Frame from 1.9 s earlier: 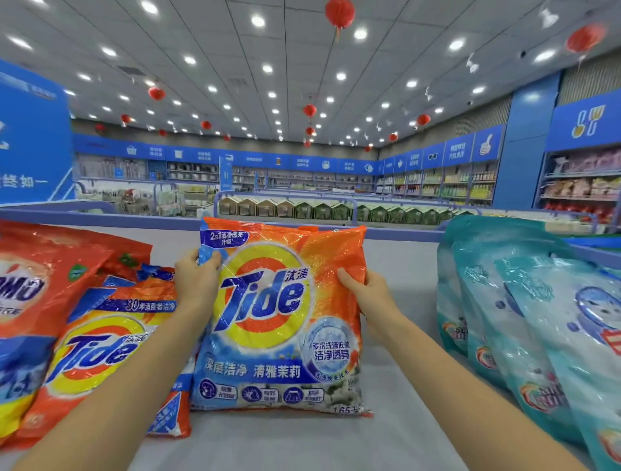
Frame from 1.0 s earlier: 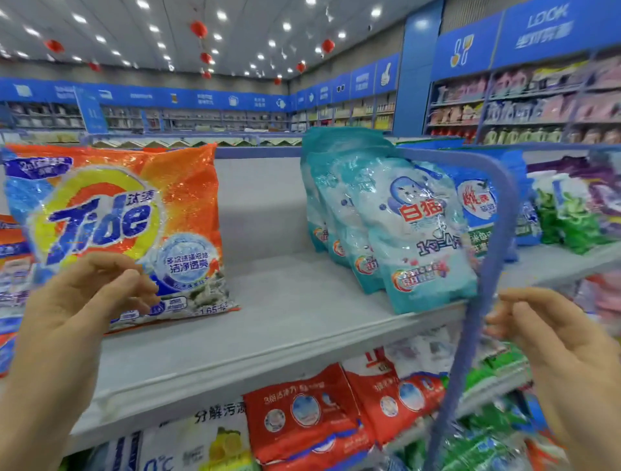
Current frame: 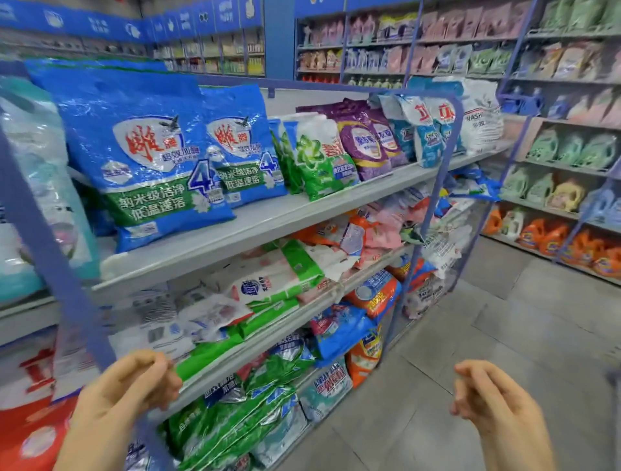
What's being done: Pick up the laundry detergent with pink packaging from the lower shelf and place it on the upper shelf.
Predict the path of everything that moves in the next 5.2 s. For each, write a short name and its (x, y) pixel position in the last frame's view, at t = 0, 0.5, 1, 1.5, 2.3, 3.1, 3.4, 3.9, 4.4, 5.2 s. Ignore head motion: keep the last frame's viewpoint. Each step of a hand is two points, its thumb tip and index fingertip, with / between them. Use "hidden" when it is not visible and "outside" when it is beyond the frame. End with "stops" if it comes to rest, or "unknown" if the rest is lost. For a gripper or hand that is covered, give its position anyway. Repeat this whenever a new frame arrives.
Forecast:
orange Tide bag with security tag: (335, 233) (335, 233) (335, 233) (335, 233) (369, 224) (386, 206) (379, 212) (371, 199) (360, 177) (280, 255)
left hand: (163, 349)/(179, 367) (269, 267)/(282, 265) (301, 249)/(319, 243) (330, 250)/(339, 249) (378, 253)/(358, 243) (383, 218)/(350, 217) (361, 247)/(370, 261) unknown
right hand: (471, 365)/(454, 371) (463, 262)/(451, 264) (414, 218)/(412, 223) (371, 243)/(351, 227) (375, 209)/(374, 212) (392, 187)/(395, 184) unknown

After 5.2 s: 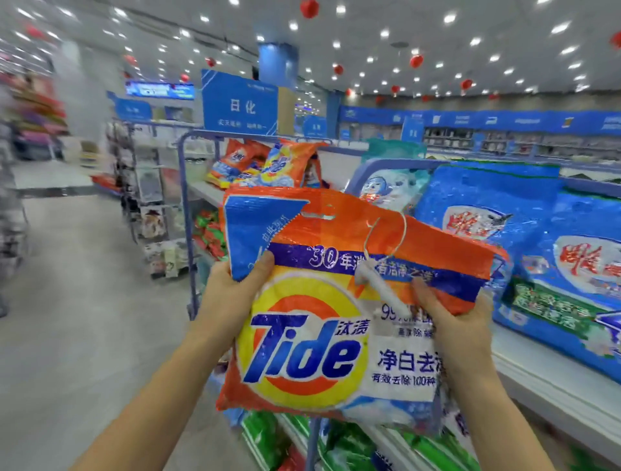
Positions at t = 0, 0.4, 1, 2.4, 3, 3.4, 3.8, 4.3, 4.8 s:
orange Tide bag with security tag: (344, 311) (198, 232) (189, 179) (267, 185) (264, 180) stops
red and white detergent bag: (363, 338) (363, 338) (363, 338) (363, 338) (363, 338) (363, 338) (363, 338) (353, 324) (293, 294)
left hand: (271, 254)/(281, 264) (131, 197)/(150, 205) (157, 185)/(169, 191) (256, 175)/(267, 187) (225, 207)/(219, 198) (246, 253)/(245, 250) (253, 261)/(253, 260) (250, 264)/(251, 262) (276, 286)/(278, 316)
right hand: (409, 279)/(419, 280) (237, 202)/(236, 210) (210, 154)/(205, 153) (270, 183)/(284, 188) (264, 257)/(257, 247) (306, 310)/(319, 303) (336, 323)/(352, 322) (354, 314)/(347, 318) (305, 281)/(306, 282)

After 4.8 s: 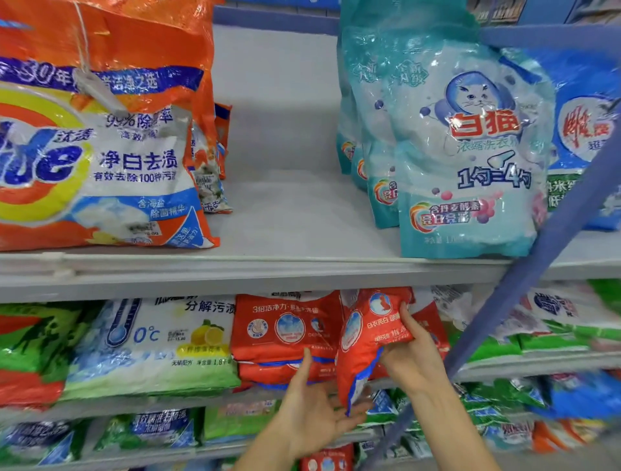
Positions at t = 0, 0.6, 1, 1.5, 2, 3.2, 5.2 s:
red and white detergent bag: (374, 335) (351, 333) (292, 322) (295, 324) (289, 322) stops
red and white detergent bag: (461, 303) (461, 303) (461, 303) (461, 303) (461, 303) (472, 304) (407, 319)
left hand: (316, 346)/(367, 381) (327, 321)/(305, 299) (251, 297)/(241, 306) (257, 301)/(235, 306) (252, 333)/(250, 329) (384, 358)/(395, 360) (387, 285)/(371, 291)
right hand: (394, 305)/(366, 302) (406, 320)/(395, 307) (340, 295)/(338, 299) (343, 303)/(352, 290) (445, 375)/(441, 362) (496, 345)/(469, 312) (429, 293)/(441, 292)

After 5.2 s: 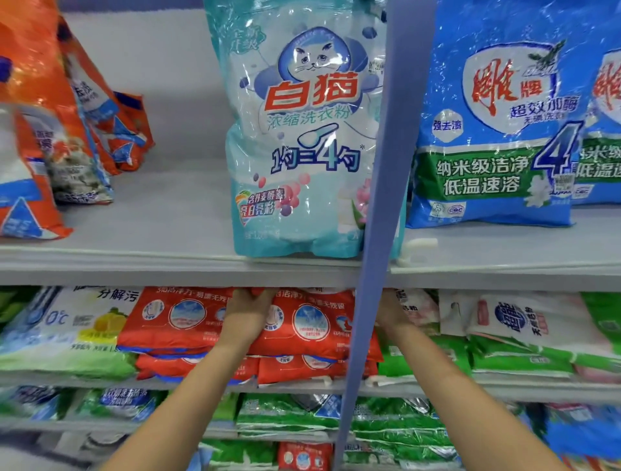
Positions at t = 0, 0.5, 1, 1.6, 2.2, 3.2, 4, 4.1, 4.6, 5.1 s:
red and white detergent bag: (309, 320) (311, 322) (322, 329) (313, 327) (308, 332) (318, 330) stops
green and white soap powder bag: (539, 322) (539, 322) (539, 322) (539, 322) (539, 322) (548, 322) (521, 338) (519, 358) (490, 372) (430, 321)
left hand: (281, 282)/(273, 288) (276, 295)/(252, 292) (288, 301)/(261, 283) (271, 303)/(265, 292) (268, 316)/(260, 296) (352, 370)/(353, 368) (499, 378)/(452, 370) (497, 373)/(466, 365) (492, 380)/(438, 353) (416, 348)/(393, 313)

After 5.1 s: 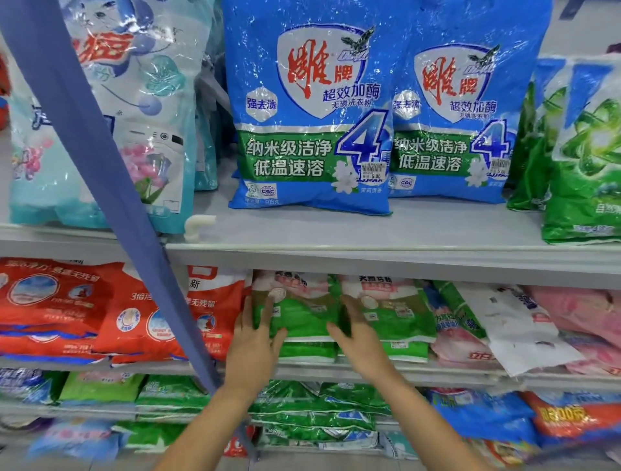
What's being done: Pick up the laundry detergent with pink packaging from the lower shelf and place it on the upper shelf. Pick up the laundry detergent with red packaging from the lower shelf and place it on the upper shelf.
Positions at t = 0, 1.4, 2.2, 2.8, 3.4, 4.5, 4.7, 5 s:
green and white soap powder bag: (509, 325) (511, 323) outside outside outside (399, 312) (394, 302) (397, 308)
left hand: (284, 332)/(269, 297) (402, 337)/(387, 315) (519, 349)/(481, 321) (558, 416)/(514, 351) outside/(525, 420) (381, 306)/(359, 278) (368, 294)/(360, 278) (371, 320)/(370, 281)
right hand: (323, 323)/(335, 297) (524, 372)/(519, 343) outside/(618, 291) outside outside (413, 310)/(425, 286) (415, 289)/(417, 281) (419, 302)/(420, 279)

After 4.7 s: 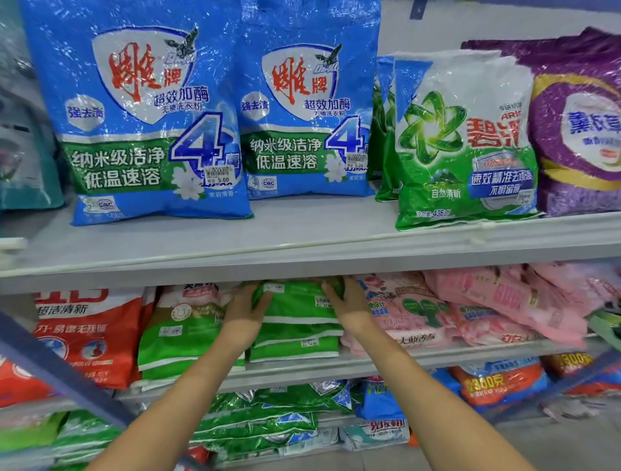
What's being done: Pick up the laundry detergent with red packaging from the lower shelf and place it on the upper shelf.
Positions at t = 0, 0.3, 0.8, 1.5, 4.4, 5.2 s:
green and white soap powder bag: (294, 301) (295, 306) (289, 304) (283, 311) stops
pink detergent bag: (505, 299) (505, 299) (505, 299) (482, 293) (408, 308) (403, 309)
left hand: (270, 296)/(266, 280) (275, 322)/(272, 283) (334, 325)/(319, 304) (424, 320)/(419, 313) (402, 277)/(386, 291) (396, 293)/(375, 269)
right hand: (322, 285)/(326, 276) (324, 298)/(326, 274) (489, 342)/(488, 327) (508, 334)/(500, 296) (465, 295)/(468, 288) (468, 319)/(464, 310)

